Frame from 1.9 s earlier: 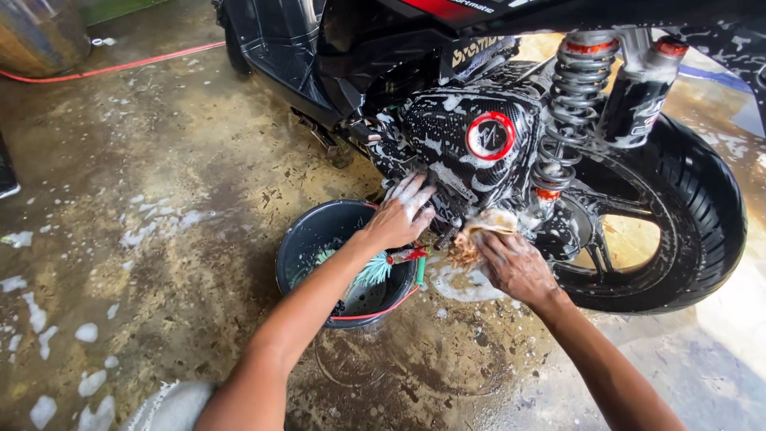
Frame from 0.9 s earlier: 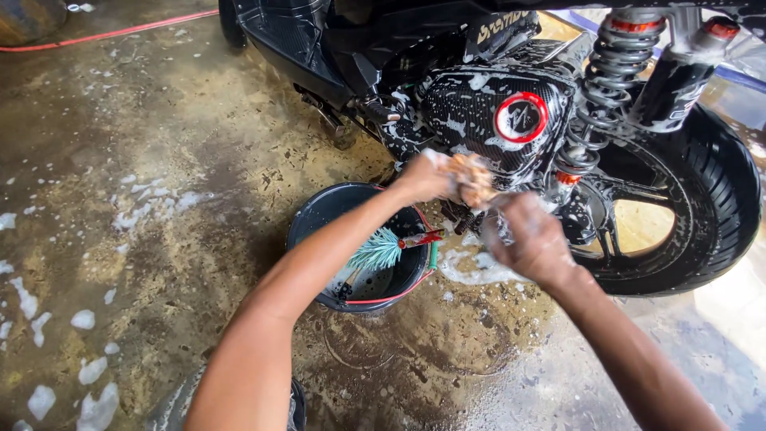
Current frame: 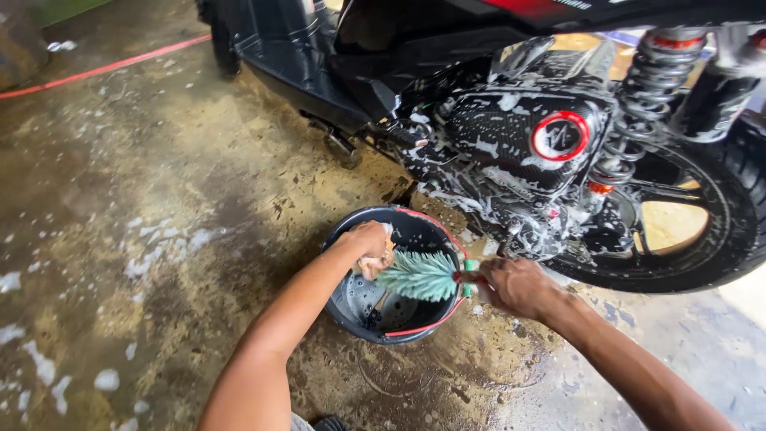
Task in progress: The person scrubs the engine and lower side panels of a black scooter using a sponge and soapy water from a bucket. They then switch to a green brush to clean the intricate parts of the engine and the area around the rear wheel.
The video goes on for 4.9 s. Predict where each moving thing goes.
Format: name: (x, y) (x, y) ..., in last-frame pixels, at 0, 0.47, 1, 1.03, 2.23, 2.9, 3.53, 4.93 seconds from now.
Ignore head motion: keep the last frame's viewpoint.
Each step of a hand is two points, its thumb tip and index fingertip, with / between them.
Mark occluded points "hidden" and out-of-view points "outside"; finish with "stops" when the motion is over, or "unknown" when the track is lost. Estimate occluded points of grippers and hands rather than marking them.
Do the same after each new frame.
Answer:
orange soapy sponge: (377, 255) (380, 217) (435, 194) (436, 193) (440, 180) (442, 182) (439, 178) (442, 188)
green bristle brush with red handle: (425, 277) (513, 191) (469, 168) (470, 164) (517, 206) (517, 207) (510, 198) (457, 145)
left hand: (380, 263)/(370, 251) (378, 210)/(381, 205) (436, 182)/(429, 171) (434, 182)/(429, 170) (444, 184)/(439, 168) (456, 180)/(443, 181) (441, 184)/(439, 172) (439, 186)/(437, 176)
right hand: (478, 285)/(483, 286) (605, 259)/(600, 252) (530, 221)/(540, 224) (535, 224)/(545, 230) (575, 262)/(587, 271) (561, 269)/(572, 270) (569, 260)/(579, 267) (521, 208)/(518, 220)

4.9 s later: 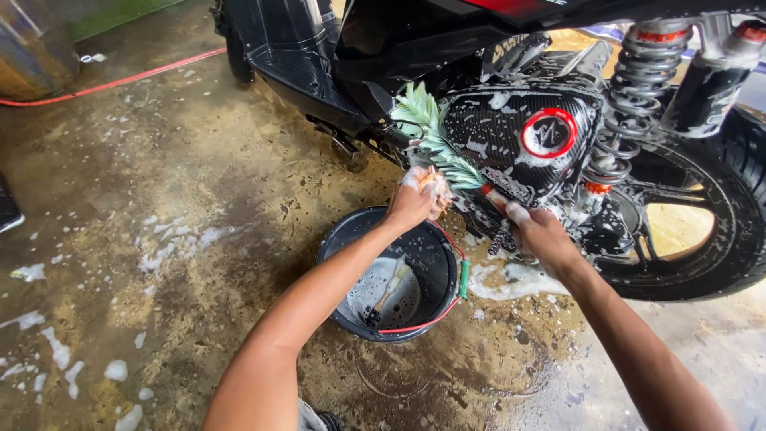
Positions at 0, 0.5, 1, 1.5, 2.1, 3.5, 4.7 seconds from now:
orange soapy sponge: (433, 190) (416, 180) (413, 180) (393, 187) (392, 211) (315, 239) (315, 239)
green bristle brush with red handle: (440, 146) (452, 165) (507, 209) (424, 176) (424, 162) (465, 232) (391, 165)
black bucket with red handle: (389, 273) (389, 273) (389, 273) (389, 273) (389, 273) (332, 234) (330, 231)
left hand: (432, 188)/(431, 178) (418, 178)/(418, 169) (411, 182)/(411, 170) (399, 190)/(395, 183) (402, 219)/(397, 209) (406, 247)/(396, 235) (403, 185)/(403, 169)
right hand: (511, 210)/(510, 222) (527, 240)/(529, 251) (605, 284)/(604, 290) (472, 264)/(477, 265) (461, 247)/(463, 242) (520, 291)/(527, 296) (434, 227)/(440, 232)

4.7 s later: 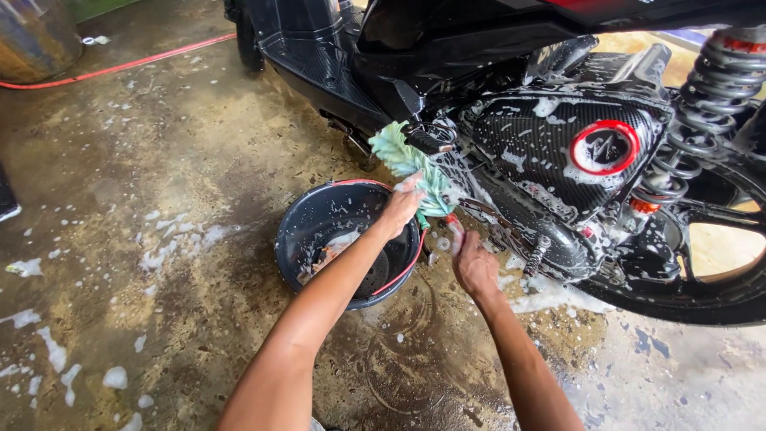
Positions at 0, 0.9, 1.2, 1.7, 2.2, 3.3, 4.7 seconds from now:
green bristle brush with red handle: (414, 171) (431, 179) (473, 236) (411, 169) (468, 230) (404, 153) (517, 264)
left hand: (428, 195)/(427, 176) (391, 196)/(390, 187) (396, 199)/(393, 187) (397, 200)/(393, 186) (397, 204)/(393, 189) (391, 205)/(388, 193) (429, 225)/(431, 208)
right hand: (459, 240)/(464, 245) (473, 255)/(481, 252) (501, 295)/(509, 296) (458, 242)/(464, 239) (497, 286)/(501, 290) (429, 202)/(423, 213) (580, 311)/(599, 328)

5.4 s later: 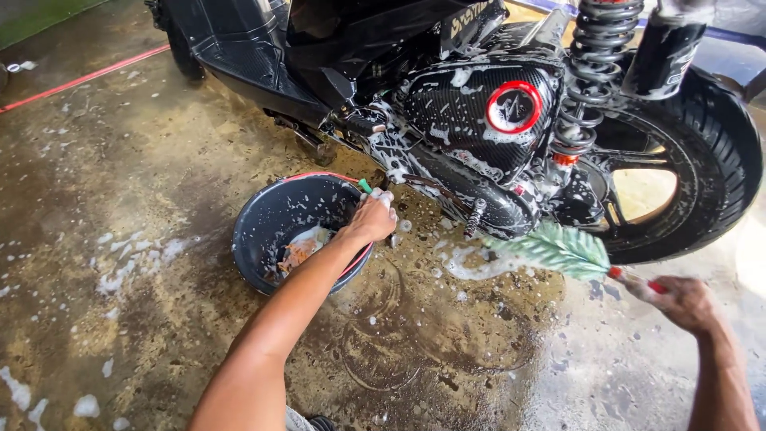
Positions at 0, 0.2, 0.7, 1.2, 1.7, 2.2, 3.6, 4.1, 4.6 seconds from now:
green bristle brush with red handle: (558, 251) (493, 246) (527, 252) (514, 248) (577, 230) (577, 212) (516, 202) (460, 173) (424, 148)
left hand: (390, 212)/(390, 197) (387, 216)/(389, 195) (388, 218)/(389, 196) (388, 215)/(387, 196) (391, 216)/(394, 197) (391, 220)/(395, 197) (423, 207)/(426, 203) (453, 168)/(445, 164) (425, 155)/(426, 154)
right hand: (629, 285)/(645, 298) (569, 262)/(584, 266) (606, 281)/(613, 287) (592, 273)/(612, 275) (630, 245)/(640, 233) (627, 191)/(655, 193) (625, 243)/(639, 249) (519, 231)/(529, 230) (481, 207)/(483, 195)

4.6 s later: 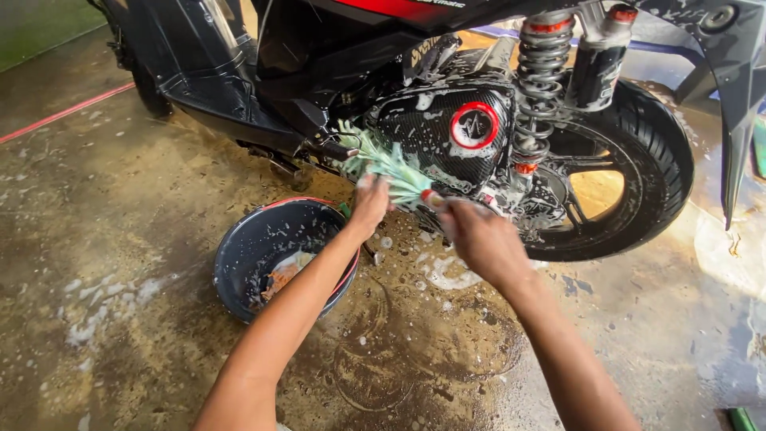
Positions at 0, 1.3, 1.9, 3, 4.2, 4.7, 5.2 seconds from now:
green bristle brush with red handle: (389, 168) (337, 109) (371, 88) (366, 95) (371, 97) (380, 116) (442, 70)
left hand: (391, 173)/(392, 172) (310, 149)/(312, 145) (344, 124)/(345, 116) (333, 121)/(338, 112) (315, 142)/(323, 133) (290, 202)/(297, 175) (404, 115)/(393, 114)
right hand: (448, 219)/(448, 207) (464, 140)/(462, 120) (456, 132)/(449, 102) (463, 135)/(454, 109) (470, 133)/(450, 111) (486, 134)/(489, 105) (516, 137)/(528, 115)

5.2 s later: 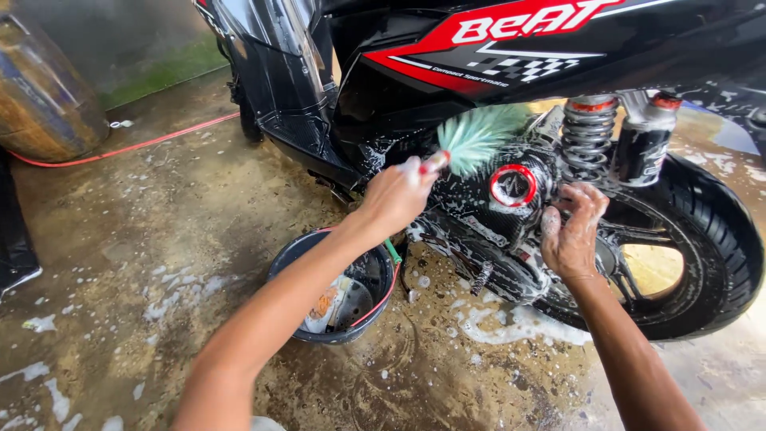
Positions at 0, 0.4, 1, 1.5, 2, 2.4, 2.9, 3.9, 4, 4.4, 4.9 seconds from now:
green bristle brush with red handle: (479, 138) (471, 125) (493, 117) (448, 136) (469, 129) (497, 133) (522, 123) (507, 137) (525, 124) (483, 131) (515, 135)
left hand: (438, 173)/(431, 170) (435, 156)/(424, 158) (479, 128)/(468, 140) (424, 156)/(412, 170) (425, 149)/(409, 167) (466, 162)/(449, 170) (485, 152)/(488, 136) (479, 177)/(475, 169) (501, 163)/(498, 158) (408, 165)/(417, 143) (448, 157)/(468, 140)
right hand: (550, 206)/(564, 186) (552, 205)/(564, 186) (551, 210)/(560, 190) (547, 216)/(554, 195) (548, 218)/(554, 194) (549, 224)/(554, 197) (546, 225)/(548, 200) (548, 227)/(552, 203) (551, 223)/(552, 202) (562, 228)/(559, 209) (563, 228)/(559, 214)

